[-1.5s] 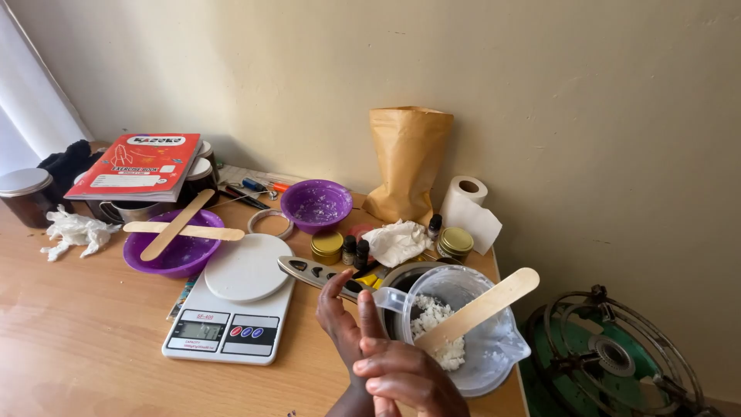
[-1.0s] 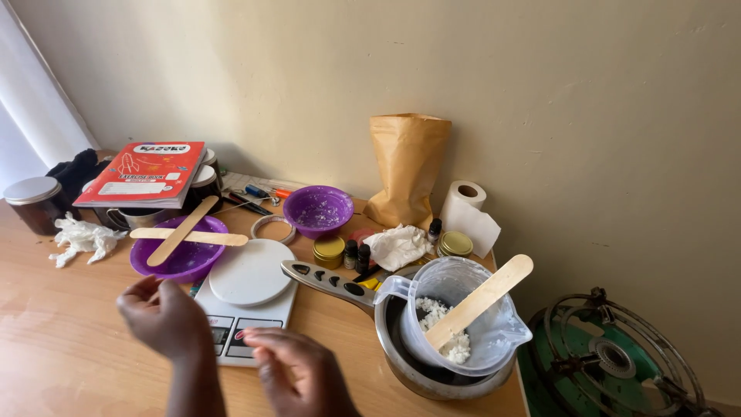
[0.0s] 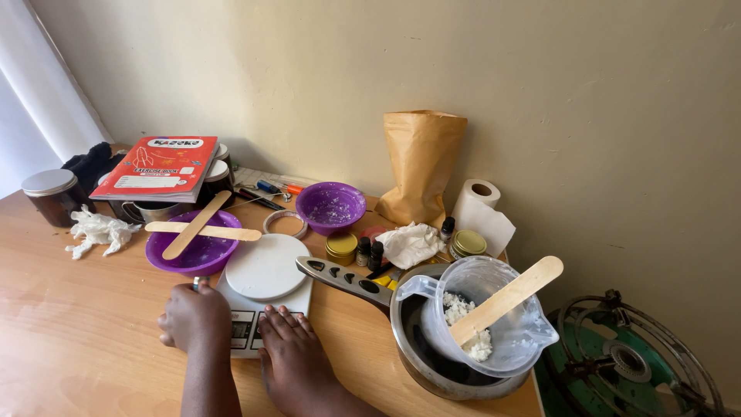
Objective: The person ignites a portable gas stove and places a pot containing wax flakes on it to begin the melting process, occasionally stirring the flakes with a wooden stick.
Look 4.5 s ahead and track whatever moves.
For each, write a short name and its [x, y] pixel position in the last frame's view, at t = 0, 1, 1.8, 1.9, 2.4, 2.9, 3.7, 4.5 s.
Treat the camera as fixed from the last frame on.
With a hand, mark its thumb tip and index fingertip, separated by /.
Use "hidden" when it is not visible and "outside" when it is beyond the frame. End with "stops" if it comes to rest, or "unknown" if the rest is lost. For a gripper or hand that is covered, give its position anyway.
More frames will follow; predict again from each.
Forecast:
clear lighter with teal top: [197, 285] [558, 280] [740, 305] [725, 308] [655, 319] [625, 319] [627, 327] hidden
left hand: [200, 283]/[195, 294] [462, 265]/[454, 245] [693, 390]/[649, 353] [673, 368]/[623, 333] [658, 327]/[671, 324] [630, 330]/[629, 328] [614, 321]/[604, 344] [625, 335]/[607, 366]
right hand: [261, 350]/[259, 321] [494, 277]/[498, 238] outside [725, 302]/[722, 273] [636, 316]/[644, 303] [626, 316]/[619, 308] [607, 348]/[617, 316] outside/[577, 404]

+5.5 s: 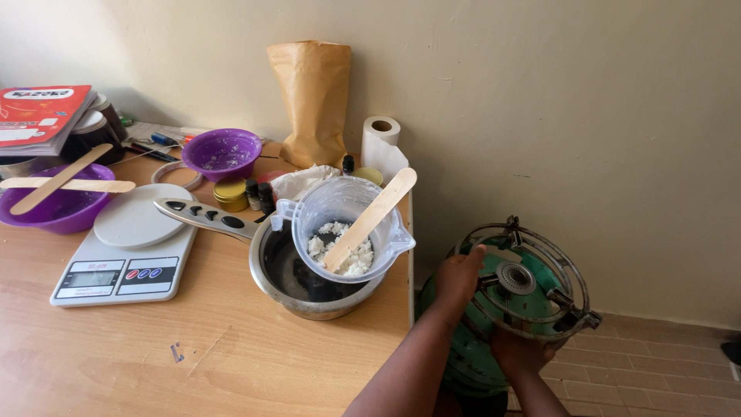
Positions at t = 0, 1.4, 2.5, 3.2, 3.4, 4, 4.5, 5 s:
clear lighter with teal top: hidden [469, 248] [470, 250] [489, 267] [494, 264] [557, 264] [602, 265] [546, 260]
left hand: [481, 246]/[486, 270] [480, 247]/[466, 269] [480, 249]/[462, 270] [468, 236]/[487, 283] [470, 238]/[502, 277] [472, 236]/[497, 274] [467, 237]/[494, 273] [515, 274]/[507, 269]
right hand: [495, 321]/[514, 311] [503, 330]/[504, 318] [497, 326]/[503, 321] [489, 263]/[500, 250] [489, 265]/[484, 270] [529, 259]/[545, 291] [632, 255]/[588, 273] [543, 253]/[532, 249]

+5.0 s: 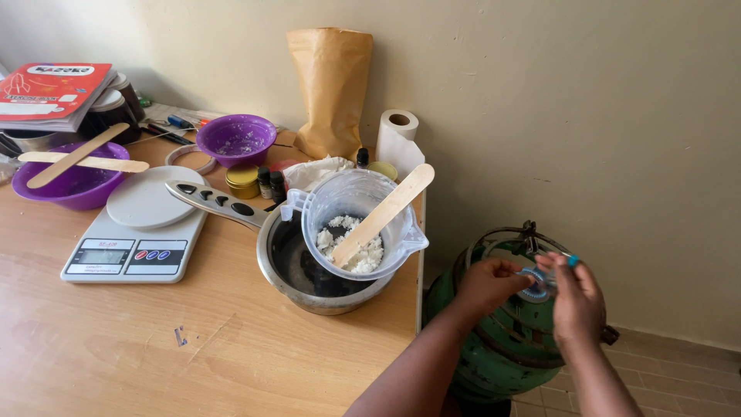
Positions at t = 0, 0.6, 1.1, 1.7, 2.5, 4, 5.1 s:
clear lighter with teal top: [564, 266] [494, 246] [218, 167] [200, 183] [184, 198] stops
steel saucepan with long handle: [323, 257] [323, 257] [323, 257] [323, 257] [344, 249] [567, 265] [574, 261]
clear plastic jug of wax flakes: [358, 224] [358, 224] [358, 224] [358, 224] [384, 223] [588, 242] [588, 244]
flat wooden stirring stick: [383, 215] [383, 215] [383, 215] [383, 215] [402, 212] [623, 230] [628, 236]
left hand: [530, 279]/[521, 273] [510, 249]/[488, 267] [212, 179]/[212, 168] [143, 185]/[162, 207] [203, 192]/[222, 192] [445, 201]/[454, 205] [458, 192]/[468, 198]
right hand: [562, 260]/[549, 254] [515, 252]/[505, 242] [450, 247]/[441, 246] [413, 247]/[406, 245] [428, 232]/[429, 230] [625, 260]/[622, 257] [634, 263]/[630, 257]

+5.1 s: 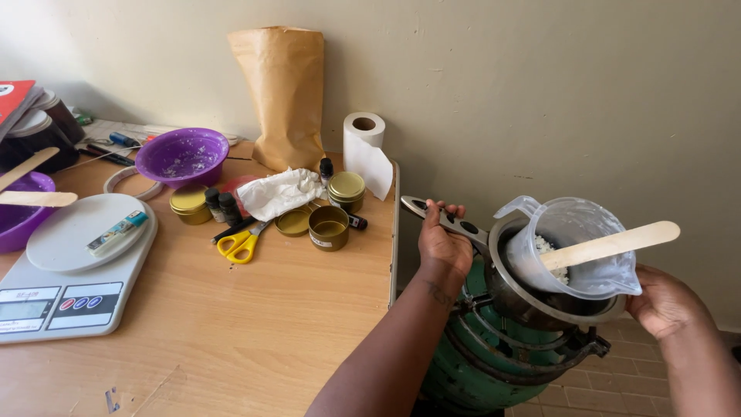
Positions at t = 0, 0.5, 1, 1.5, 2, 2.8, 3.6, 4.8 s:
clear plastic jug of wax flakes: [570, 248] [572, 242] [568, 236] [569, 237] [571, 239] [568, 251] [571, 255] [575, 267]
flat wooden stirring stick: [609, 244] [608, 241] [605, 236] [605, 240] [612, 258] [612, 258] [612, 258] [621, 299]
left hand: [428, 201]/[439, 207] [432, 200]/[440, 206] [425, 200]/[433, 203] [431, 203]/[435, 206] [430, 276]/[433, 270] [460, 269]/[450, 307] [463, 271]/[453, 309] [452, 324]/[446, 363]
right hand: [619, 264]/[614, 257] [616, 265]/[612, 256] [609, 259]/[607, 248] [612, 257]/[610, 249] [640, 279]/[642, 264] [573, 272]/[567, 265] [546, 268]/[541, 263] [530, 292]/[526, 285]

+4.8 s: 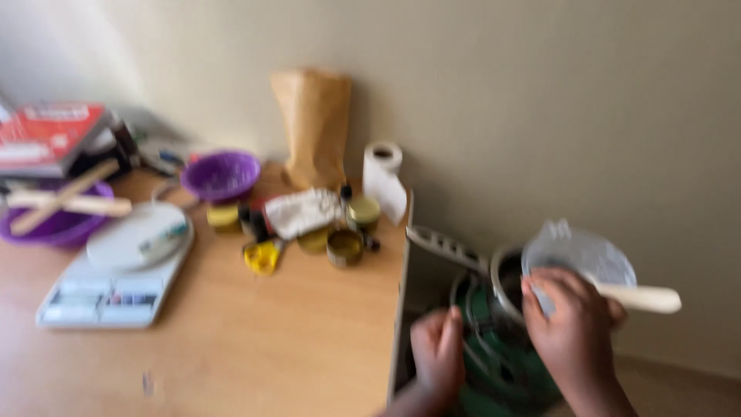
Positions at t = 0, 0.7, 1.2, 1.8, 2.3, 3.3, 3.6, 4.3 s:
clear plastic jug of wax flakes: [577, 269] [568, 254] [565, 255] [569, 249] [566, 251] [562, 261] stops
flat wooden stirring stick: [614, 294] [594, 276] [576, 263] [559, 240] [546, 225] [573, 269] [562, 268] [563, 264]
left hand: [455, 311]/[446, 346] [447, 278]/[444, 311] [454, 282]/[442, 315] [454, 266]/[442, 297] [451, 263]/[439, 294] [462, 268]/[448, 297] [503, 264]/[493, 251] [527, 304]/[543, 281]
right hand: [531, 287]/[528, 280] [537, 282]/[527, 282] [527, 278]/[520, 274] [551, 254]/[547, 253] [540, 241]/[559, 213] [579, 276]/[575, 266] [578, 276]/[582, 265] [562, 262]/[569, 249]

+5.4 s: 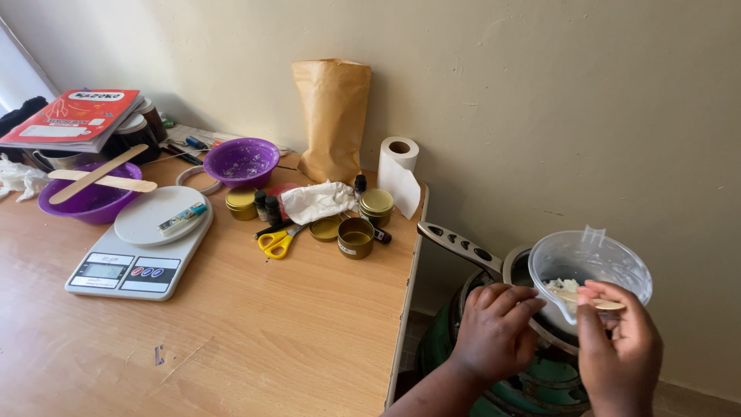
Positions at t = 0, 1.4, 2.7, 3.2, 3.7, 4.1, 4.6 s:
clear plastic jug of wax flakes: [588, 278] [599, 281] [577, 286] [569, 284] [571, 287] [577, 290] [568, 285]
flat wooden stirring stick: [588, 300] [574, 295] [596, 320] [591, 306] [586, 300] [574, 314] [590, 317]
left hand: [524, 329]/[543, 303] [524, 334]/[552, 302] [523, 292]/[507, 269] [513, 286]/[506, 289] [518, 291]/[509, 293] [539, 308]/[515, 307] [517, 291]/[506, 311]
right hand: [586, 300]/[587, 286] [566, 308]/[574, 281] [597, 338]/[586, 307] [610, 304]/[604, 296] [609, 291]/[602, 284] [585, 308]/[564, 298] [589, 310]/[584, 314]

